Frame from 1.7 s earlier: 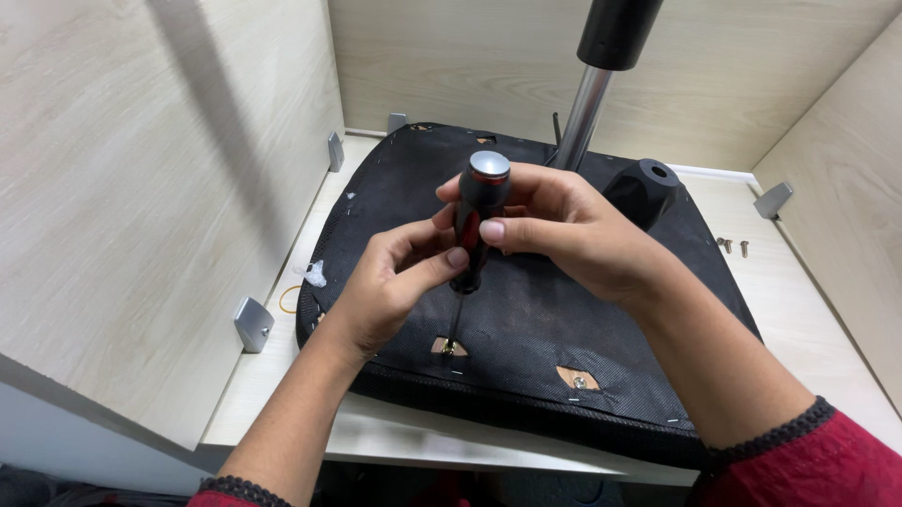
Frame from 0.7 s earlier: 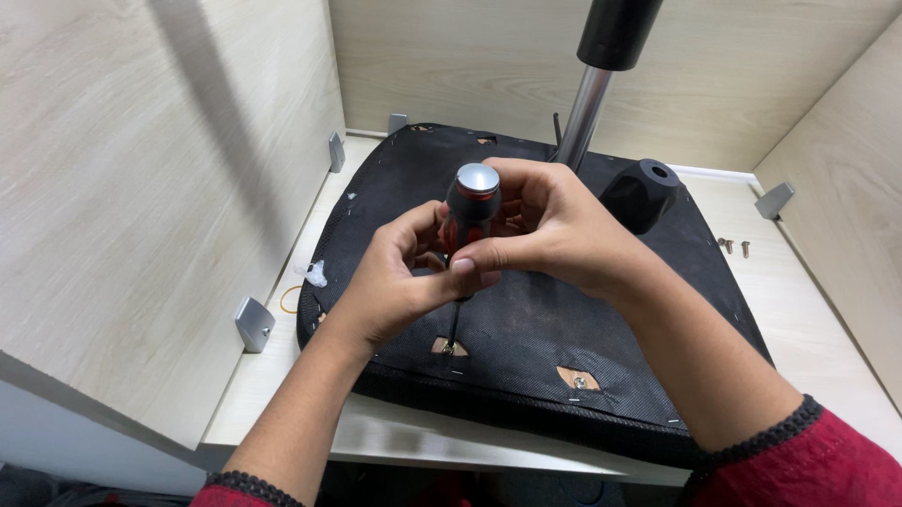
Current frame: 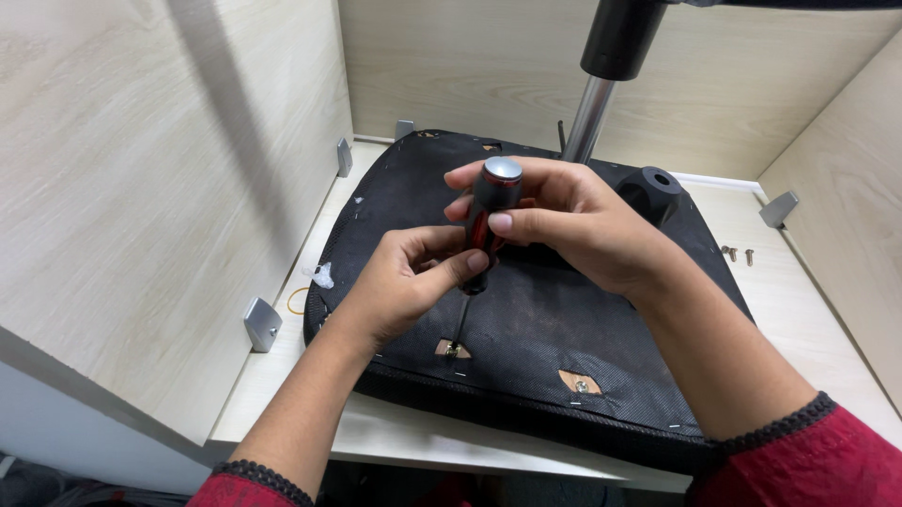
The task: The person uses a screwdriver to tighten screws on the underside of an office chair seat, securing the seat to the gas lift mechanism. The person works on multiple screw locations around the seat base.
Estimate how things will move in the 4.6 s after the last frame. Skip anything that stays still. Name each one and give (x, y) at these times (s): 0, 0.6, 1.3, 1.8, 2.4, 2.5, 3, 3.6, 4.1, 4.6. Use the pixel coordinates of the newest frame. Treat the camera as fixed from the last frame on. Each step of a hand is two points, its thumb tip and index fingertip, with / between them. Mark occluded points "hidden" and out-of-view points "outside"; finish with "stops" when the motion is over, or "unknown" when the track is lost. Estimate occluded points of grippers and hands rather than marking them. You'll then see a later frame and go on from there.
left hand: (483, 259)/(492, 250) (495, 266)/(485, 244) (487, 267)/(485, 229) (485, 249)/(485, 223) (484, 256)/(480, 238) (474, 253)/(474, 230) (491, 264)/(488, 241) (489, 271)/(480, 242) (471, 253)/(478, 227) (486, 272)/(479, 232)
right hand: (498, 226)/(465, 187) (461, 237)/(485, 201) (481, 233)/(494, 192) (493, 221)/(462, 175) (472, 225)/(442, 174) (479, 219)/(440, 179) (451, 248)/(460, 200) (470, 237)/(464, 194) (483, 233)/(445, 183) (453, 248)/(456, 205)

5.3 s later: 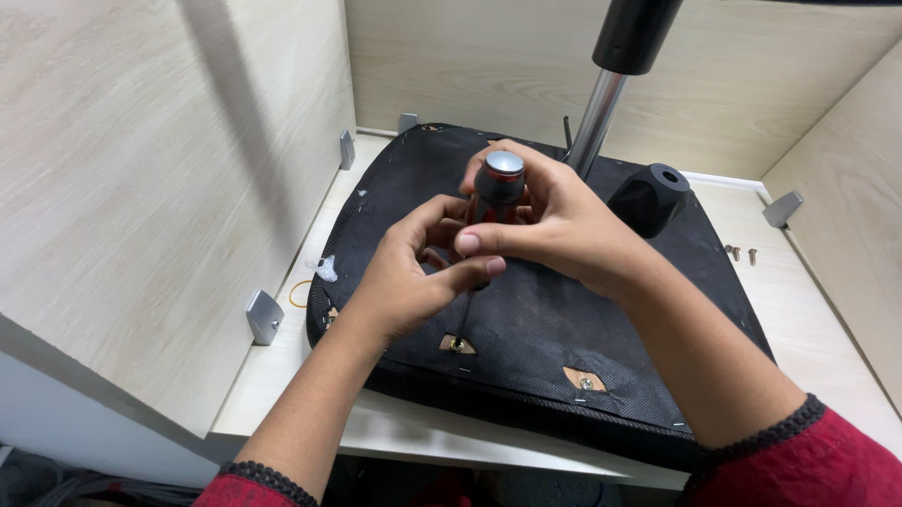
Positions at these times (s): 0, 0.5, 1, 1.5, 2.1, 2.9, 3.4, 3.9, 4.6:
left hand: (503, 266)/(488, 223) (505, 273)/(486, 244) (480, 253)/(493, 242) (499, 262)/(489, 242) (500, 267)/(487, 233) (494, 263)/(482, 227) (484, 246)/(482, 227) (502, 258)/(492, 236) (492, 261)/(480, 225)
right hand: (464, 242)/(472, 198) (472, 245)/(487, 202) (486, 228)/(461, 185) (466, 249)/(467, 199) (466, 237)/(489, 189) (468, 245)/(475, 187) (486, 215)/(454, 173) (469, 234)/(467, 187) (466, 243)/(464, 199)

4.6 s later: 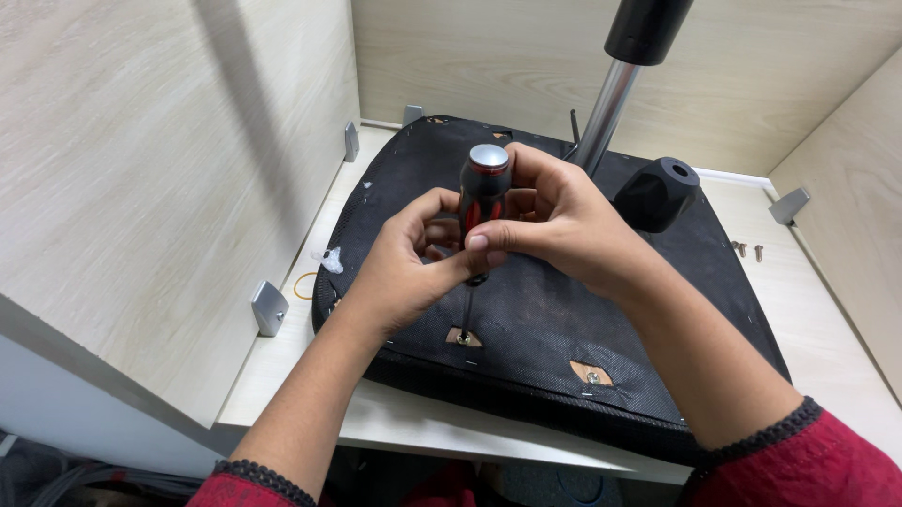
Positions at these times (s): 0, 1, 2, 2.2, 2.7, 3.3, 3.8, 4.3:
left hand: (500, 254)/(487, 219) (501, 269)/(492, 242) (481, 255)/(485, 231) (486, 262)/(484, 236) (496, 263)/(483, 243) (500, 267)/(481, 217) (499, 257)/(493, 244) (503, 268)/(488, 225)
right hand: (474, 236)/(472, 191) (478, 253)/(478, 198) (493, 220)/(459, 163) (480, 229)/(453, 183) (463, 251)/(473, 195) (484, 227)/(479, 175) (496, 224)/(460, 172) (481, 234)/(486, 192)

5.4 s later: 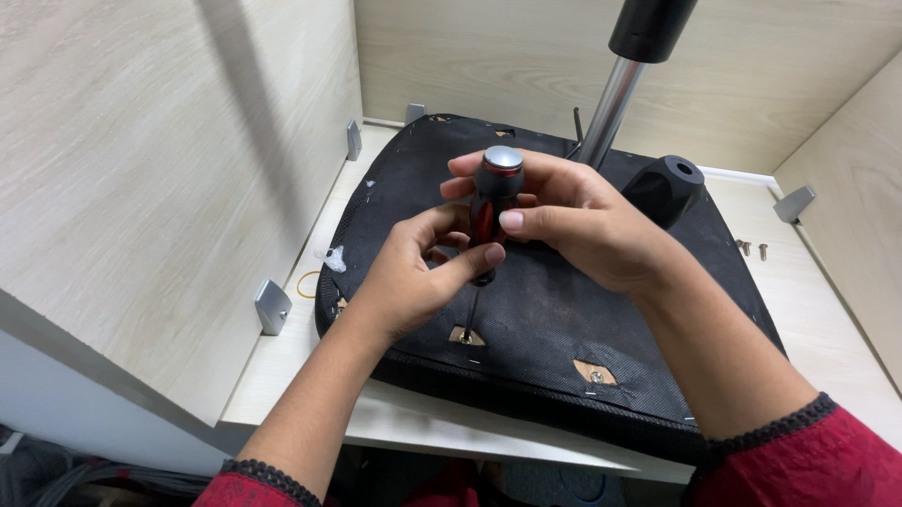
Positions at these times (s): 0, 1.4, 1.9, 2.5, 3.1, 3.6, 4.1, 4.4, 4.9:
left hand: (502, 252)/(493, 232) (507, 265)/(486, 240) (501, 259)/(495, 235) (505, 267)/(491, 215) (505, 260)/(493, 251) (508, 265)/(493, 229) (505, 268)/(502, 240) (519, 271)/(508, 236) (518, 272)/(504, 232)
right hand: (500, 224)/(464, 173) (487, 239)/(468, 187) (461, 242)/(465, 189) (485, 241)/(463, 197) (481, 243)/(495, 196) (490, 244)/(476, 199) (475, 243)/(498, 199) (462, 240)/(509, 195) (499, 226)/(472, 188)

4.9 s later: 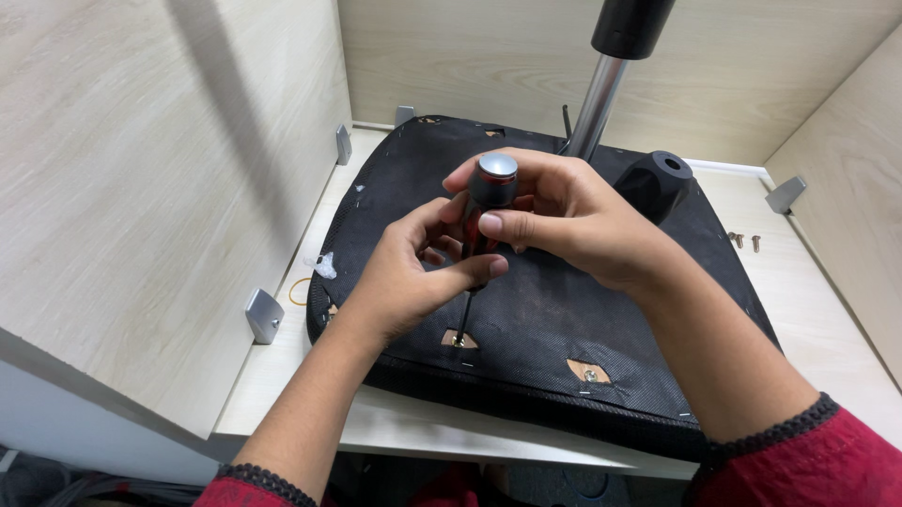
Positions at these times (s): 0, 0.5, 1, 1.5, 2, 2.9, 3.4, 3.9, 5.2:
left hand: (504, 272)/(490, 232) (496, 268)/(484, 248) (500, 263)/(492, 233) (501, 266)/(484, 232) (495, 255)/(493, 232) (496, 258)/(491, 237) (492, 257)/(482, 227) (496, 268)/(478, 238) (445, 346)/(438, 338)
right hand: (480, 227)/(453, 189) (466, 237)/(469, 193) (496, 220)/(461, 169) (481, 227)/(452, 178) (477, 225)/(472, 164) (478, 235)/(469, 187) (498, 212)/(466, 170) (482, 230)/(458, 192) (480, 233)/(488, 189)

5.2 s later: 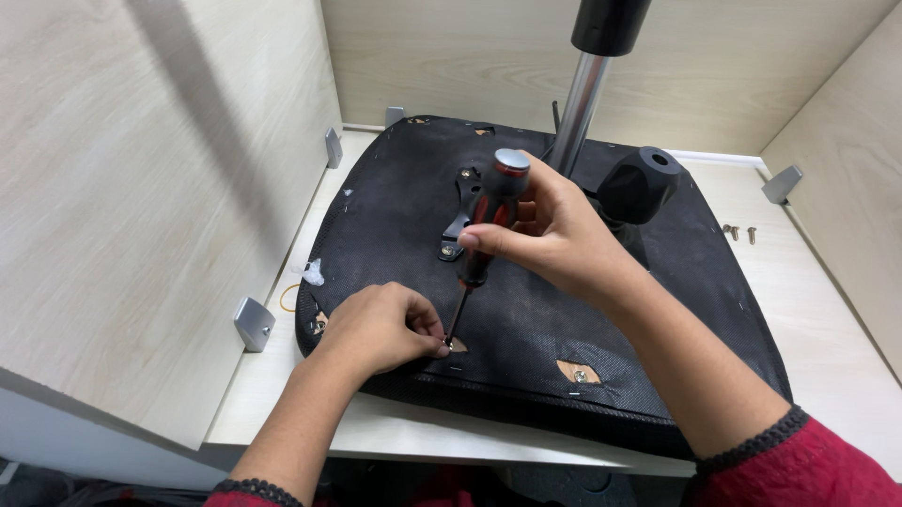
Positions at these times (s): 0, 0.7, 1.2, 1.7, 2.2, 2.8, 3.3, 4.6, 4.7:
red and black screwdriver: (482, 248) (584, 232) (703, 232) (751, 278) (740, 274) (721, 276) (721, 272) (659, 230) (623, 236)
small metal screw: (448, 344) (424, 351) stops
small metal screw: (726, 230) (726, 230) (726, 230) (726, 230) hidden hidden hidden (606, 221) (572, 234)
left hand: (439, 351)/(432, 343) (440, 357)/(435, 344) (471, 284)/(457, 285) (517, 266)/(503, 269) (506, 271)/(488, 274) (509, 273)/(491, 276) (513, 266)/(497, 273) (479, 276)/(479, 272) (451, 273)/(453, 267)
right hand: (466, 239)/(475, 193) (614, 162)/(591, 196) (751, 152)/(695, 179) (721, 241)/(735, 243) (711, 248)/(718, 250) (694, 257)/(704, 255) (691, 250)/(701, 252) (620, 224)/(615, 212) (583, 235)/(577, 220)

